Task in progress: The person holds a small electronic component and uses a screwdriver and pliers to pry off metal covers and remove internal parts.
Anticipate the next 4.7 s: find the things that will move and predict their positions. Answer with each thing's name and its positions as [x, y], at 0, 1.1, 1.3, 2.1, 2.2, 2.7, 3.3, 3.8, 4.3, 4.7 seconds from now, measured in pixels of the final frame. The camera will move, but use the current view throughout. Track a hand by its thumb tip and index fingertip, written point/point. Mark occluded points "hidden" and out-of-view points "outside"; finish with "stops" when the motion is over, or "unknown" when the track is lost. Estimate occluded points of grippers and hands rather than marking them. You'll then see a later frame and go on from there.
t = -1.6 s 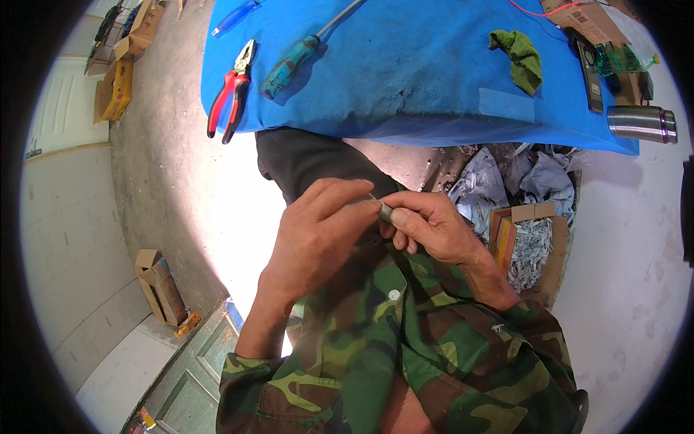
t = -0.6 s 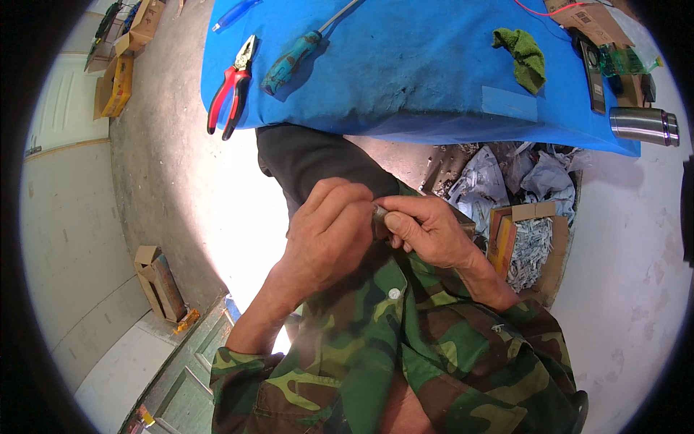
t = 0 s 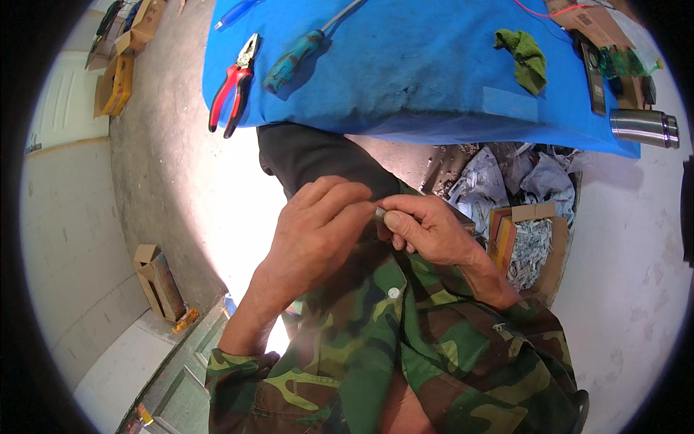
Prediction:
small silver metal electronic component: [381, 215] [366, 213] [366, 214] [362, 220] [362, 216] [366, 208] [366, 214] [370, 211] stops
left hand: [359, 216]/[367, 205] [348, 216]/[354, 209] [348, 219]/[354, 209] [343, 217]/[352, 208] [344, 214]/[349, 206] [337, 209]/[339, 204] [347, 216]/[349, 197] [344, 218]/[348, 210] [345, 224]/[349, 216] [355, 229]/[347, 211]
right hand: [386, 217]/[372, 216] [374, 219]/[365, 214] [374, 218]/[364, 213] [367, 222]/[362, 212] [367, 221]/[361, 210] [369, 216]/[362, 202] [370, 223]/[361, 206] stops

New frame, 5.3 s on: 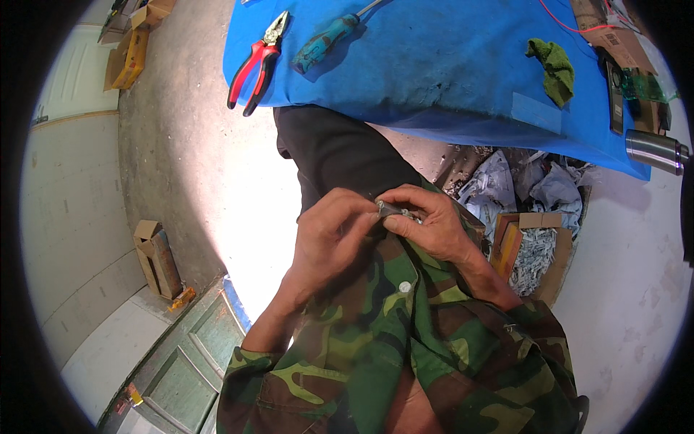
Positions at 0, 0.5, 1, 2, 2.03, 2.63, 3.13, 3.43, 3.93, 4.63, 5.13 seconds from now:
small silver metal electronic component: [395, 212] [394, 216] [448, 186] [446, 190] [444, 190] [437, 192] [425, 191] [416, 186] [441, 183] [442, 182] [433, 189]
left hand: [369, 218]/[370, 207] [378, 222]/[380, 221] [377, 210]/[379, 207] [414, 191]/[418, 175] [415, 195]/[419, 178] [412, 193]/[416, 183] [402, 194]/[406, 187] [398, 196]/[402, 191] [362, 178]/[364, 176] [414, 196]/[418, 184] [421, 193]/[417, 192]
right hand: [388, 223]/[379, 202] [396, 228]/[382, 206] [451, 201]/[440, 176] [443, 203]/[440, 179] [442, 203]/[439, 179] [429, 200]/[429, 178] [424, 195]/[421, 179] [424, 192]/[421, 181] [439, 189]/[441, 178] [437, 195]/[444, 173] [430, 204]/[435, 180]

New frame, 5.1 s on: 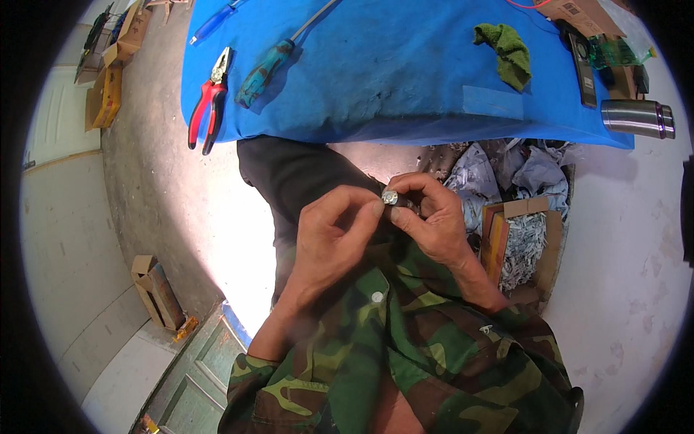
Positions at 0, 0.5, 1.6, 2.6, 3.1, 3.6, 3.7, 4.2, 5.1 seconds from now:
small silver metal electronic component: [391, 199] [389, 205] [380, 209] [380, 207] [376, 207] [373, 208] [373, 207] [369, 209] [369, 225]
left hand: [377, 206]/[374, 205] [375, 207]/[370, 209] [369, 219]/[363, 197] [363, 217]/[364, 205] [355, 212]/[355, 206] [354, 213]/[351, 209] [356, 214]/[353, 210] [355, 222]/[353, 216] [358, 223]/[350, 221]
right hand: [391, 214]/[393, 190] [388, 220]/[385, 196] [381, 224]/[373, 200] [383, 217]/[368, 187] [380, 219]/[368, 192] [379, 220]/[368, 197] [379, 217]/[368, 194] [378, 218]/[365, 195] [377, 232]/[363, 213]

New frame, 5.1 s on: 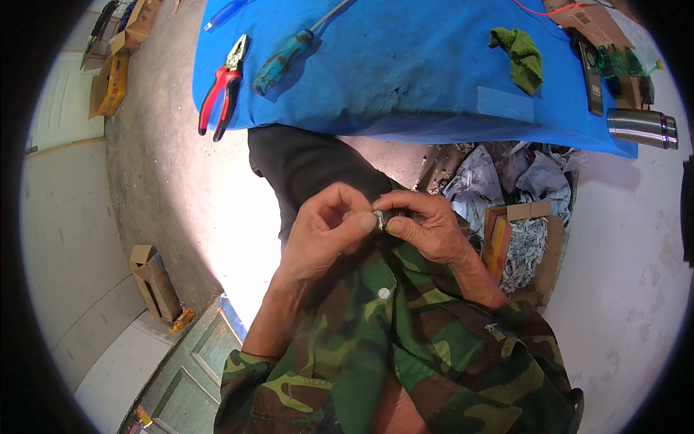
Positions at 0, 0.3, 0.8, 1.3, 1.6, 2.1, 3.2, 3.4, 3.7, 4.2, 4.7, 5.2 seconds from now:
small silver metal electronic component: [381, 219] [380, 211] [394, 186] [386, 195] [376, 204] [371, 211] [355, 211] [347, 206] [332, 196] stops
left hand: [371, 216]/[362, 214] [370, 208]/[362, 205] [391, 214]/[380, 193] [363, 212]/[362, 196] [355, 217]/[357, 203] [356, 225]/[344, 210] [342, 227]/[339, 203] [337, 221]/[333, 202] [324, 210]/[318, 198] [325, 203]/[320, 197] [328, 212]/[323, 210] [324, 211]/[319, 206]
right hand: [387, 226]/[375, 206] [390, 216]/[374, 190] [416, 174]/[406, 159] [393, 205]/[387, 171] [385, 212]/[376, 186] [381, 224]/[372, 199] [364, 221]/[367, 205] [355, 216]/[358, 199] [339, 205]/[342, 188] stops

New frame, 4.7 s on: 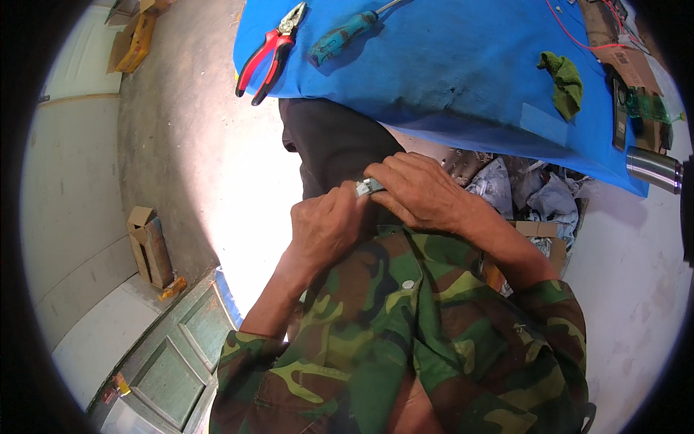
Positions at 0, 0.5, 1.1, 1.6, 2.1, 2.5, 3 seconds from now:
small silver metal electronic component: [370, 187] [366, 182] [365, 180] [366, 177] [365, 174] [362, 173] [364, 186]
left hand: [357, 198]/[353, 195] [353, 197]/[350, 191] [355, 189]/[352, 191] [356, 186]/[355, 188] [358, 183]/[355, 182] [357, 182]/[353, 181] [359, 194]/[353, 186]
right hand: [376, 197]/[377, 179] [373, 194]/[375, 178] [369, 189]/[374, 174] [372, 185]/[375, 170] [371, 181]/[375, 168] [369, 180]/[375, 169] [372, 191]/[375, 175]

